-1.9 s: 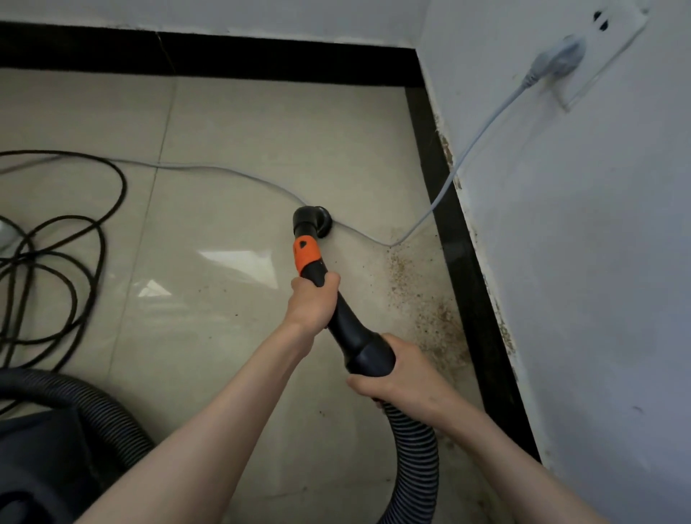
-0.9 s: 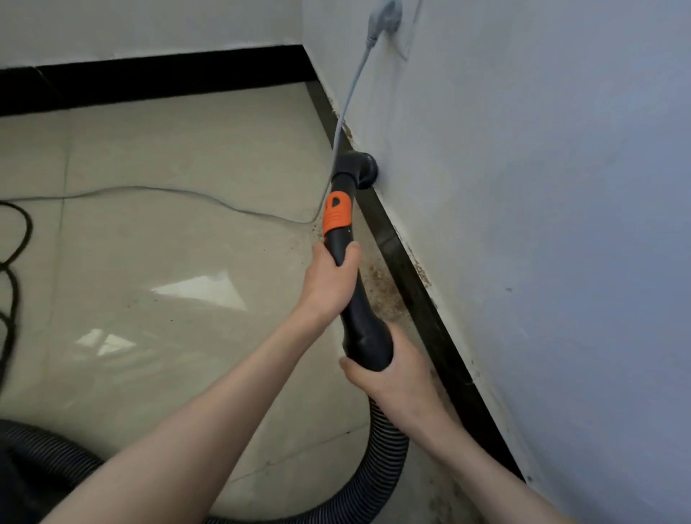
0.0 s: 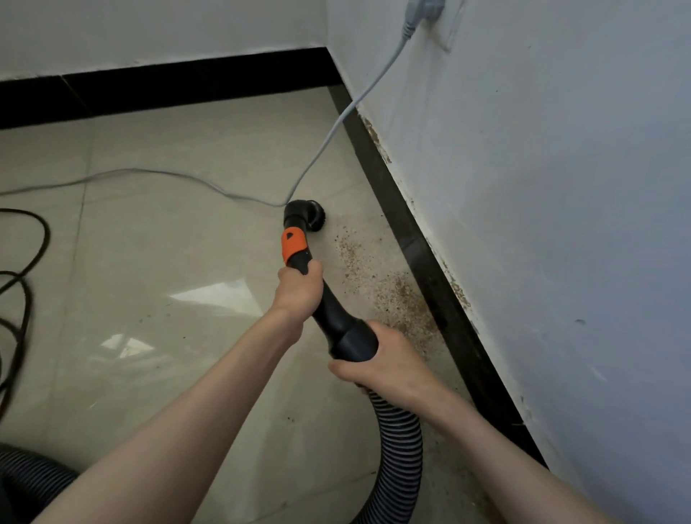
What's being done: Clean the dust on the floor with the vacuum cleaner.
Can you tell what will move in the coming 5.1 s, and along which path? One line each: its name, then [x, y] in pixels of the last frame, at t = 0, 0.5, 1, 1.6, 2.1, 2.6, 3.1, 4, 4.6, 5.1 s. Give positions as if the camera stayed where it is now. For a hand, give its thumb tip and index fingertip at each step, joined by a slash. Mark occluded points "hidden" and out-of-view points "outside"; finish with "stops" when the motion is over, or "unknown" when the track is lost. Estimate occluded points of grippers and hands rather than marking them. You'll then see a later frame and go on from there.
black vacuum hose with orange-collared handle and brush nozzle: [333, 313] [378, 301] [302, 300] [318, 303] [314, 373] [351, 353] [392, 337] [338, 385] [393, 368] [336, 390]
left hand: [312, 261]/[304, 271] [368, 250]/[359, 260] [278, 251]/[275, 262] [295, 253]/[283, 262] [286, 317]/[271, 322] [335, 294]/[322, 299] [384, 277]/[372, 284] [313, 324]/[305, 330] [389, 309]/[386, 320] [315, 323]/[305, 330]
right hand: [328, 367]/[342, 344] [368, 349]/[383, 335] [302, 346]/[314, 316] [317, 351]/[329, 327] [321, 444]/[328, 408] [346, 415]/[360, 393] [382, 389]/[396, 369] [341, 461]/[353, 418] [379, 433]/[398, 405] [338, 470]/[349, 429]

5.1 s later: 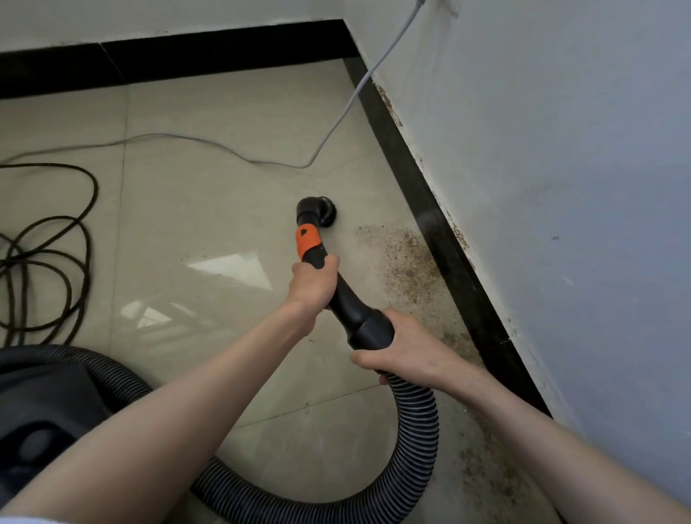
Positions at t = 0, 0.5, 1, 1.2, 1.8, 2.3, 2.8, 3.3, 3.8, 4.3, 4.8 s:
black vacuum hose with orange-collared handle and brush nozzle: [348, 307] [244, 338] [296, 376] [314, 363] [388, 347] [405, 357] [351, 405] [383, 411] [414, 386] [366, 426] [365, 457]
left hand: [330, 256]/[320, 266] [192, 300]/[184, 320] [251, 332]/[236, 349] [280, 313]/[263, 324] [374, 284]/[359, 294] [392, 296]/[374, 301] [330, 347]/[314, 349] [376, 349]/[348, 346] [414, 328]/[391, 325] [356, 352]/[330, 351] [353, 376]/[329, 373]
right hand: [350, 357]/[359, 332] [268, 376]/[265, 353] [318, 430]/[318, 397] [328, 421]/[331, 388] [377, 392]/[387, 374] [394, 404]/[408, 384] [349, 469]/[362, 437] [377, 480]/[388, 453] [401, 443]/[414, 423] [354, 489]/[371, 456] [345, 520]/[364, 491]

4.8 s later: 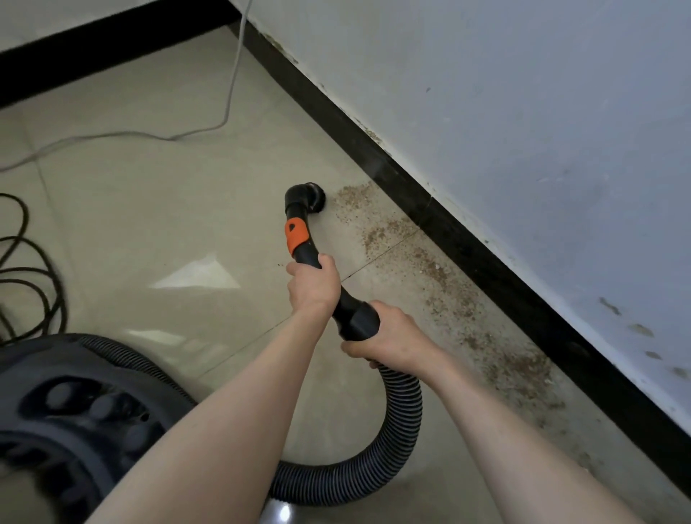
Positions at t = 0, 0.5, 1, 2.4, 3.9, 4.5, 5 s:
black vacuum hose with orange-collared handle and brush nozzle: [347, 307] [382, 277] [346, 317] [335, 278] [382, 375] [403, 315] [367, 371]
left hand: [318, 253]/[301, 267] [367, 228]/[347, 239] [315, 269]/[298, 282] [311, 237]/[299, 249] [358, 319]/[337, 325] [394, 263]/[378, 273] [340, 321]/[324, 327]
right hand: [343, 346]/[351, 324] [379, 314]/[388, 296] [354, 361]/[358, 336] [346, 319]/[350, 298] [391, 440]/[398, 409] [405, 370]/[416, 344] [384, 440]/[388, 402]

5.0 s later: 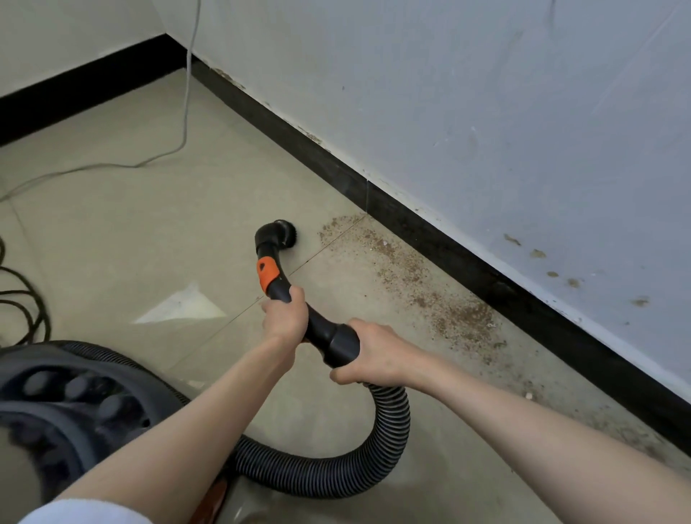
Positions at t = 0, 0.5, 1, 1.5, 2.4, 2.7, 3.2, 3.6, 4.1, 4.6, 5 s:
black vacuum hose with orange-collared handle and brush nozzle: [318, 328] [346, 321] [358, 299] [337, 356] [363, 328] [348, 375] [378, 374] [366, 352] [320, 419] [381, 428] [385, 385]
left hand: [292, 290]/[283, 302] [326, 276]/[318, 288] [346, 254]/[335, 266] [316, 308]/[303, 318] [347, 276]/[333, 287] [325, 320]/[312, 330] [370, 315]/[354, 324] [356, 293]/[341, 303] [283, 369]/[270, 384] [375, 358]/[355, 361] [387, 327]/[375, 336]
right hand: [332, 377]/[336, 347] [346, 368]/[360, 341] [354, 342]/[369, 320] [343, 410]/[353, 377] [360, 377]/[374, 351] [354, 435]/[360, 406] [371, 437]/[385, 403] [361, 413]/[373, 379] [344, 481]/[342, 458] [373, 512]/[378, 484] [371, 461]/[388, 439]

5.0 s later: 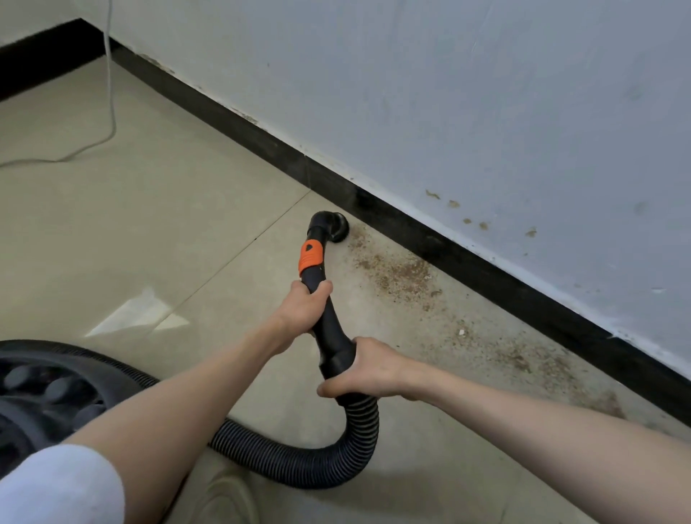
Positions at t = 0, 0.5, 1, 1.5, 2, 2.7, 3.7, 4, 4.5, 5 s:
black vacuum hose with orange-collared handle and brush nozzle: [328, 330] [326, 329] [337, 365] [336, 310] [286, 172] hidden hidden hidden hidden hidden
left hand: [328, 280]/[319, 293] [329, 277]/[321, 290] [339, 303]/[326, 313] [340, 254]/[329, 266] [207, 166]/[233, 170] unknown
right hand: [316, 389]/[331, 371] [312, 386]/[329, 372] [316, 427]/[334, 398] [312, 347]/[324, 333] [249, 223]/[263, 225] unknown

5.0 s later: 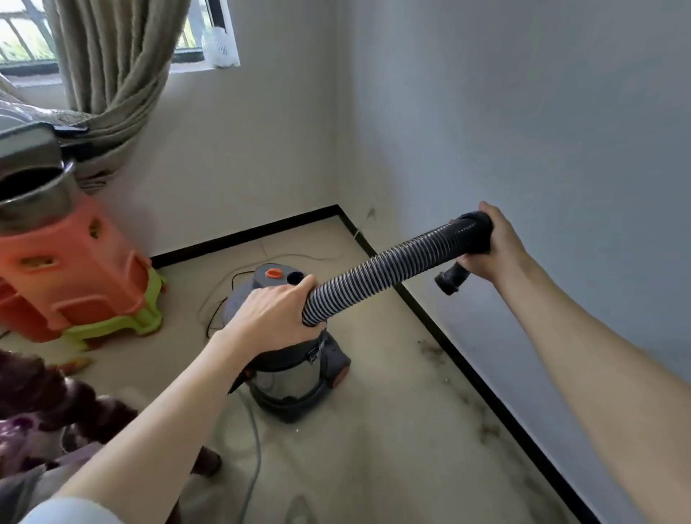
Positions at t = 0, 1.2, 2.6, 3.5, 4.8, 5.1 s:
black vacuum hose with orange-collared handle and brush nozzle: [471, 233] outside [445, 402] [432, 387] [418, 423] [424, 430]
left hand: [327, 314]/[319, 280] outside [439, 374]/[429, 376] [427, 364]/[420, 366] [404, 402]/[396, 405] [409, 408]/[403, 412]
right hand: [467, 199]/[454, 221] outside [448, 418]/[451, 409] [432, 397]/[437, 393] [424, 437]/[424, 430] [430, 445]/[430, 437]

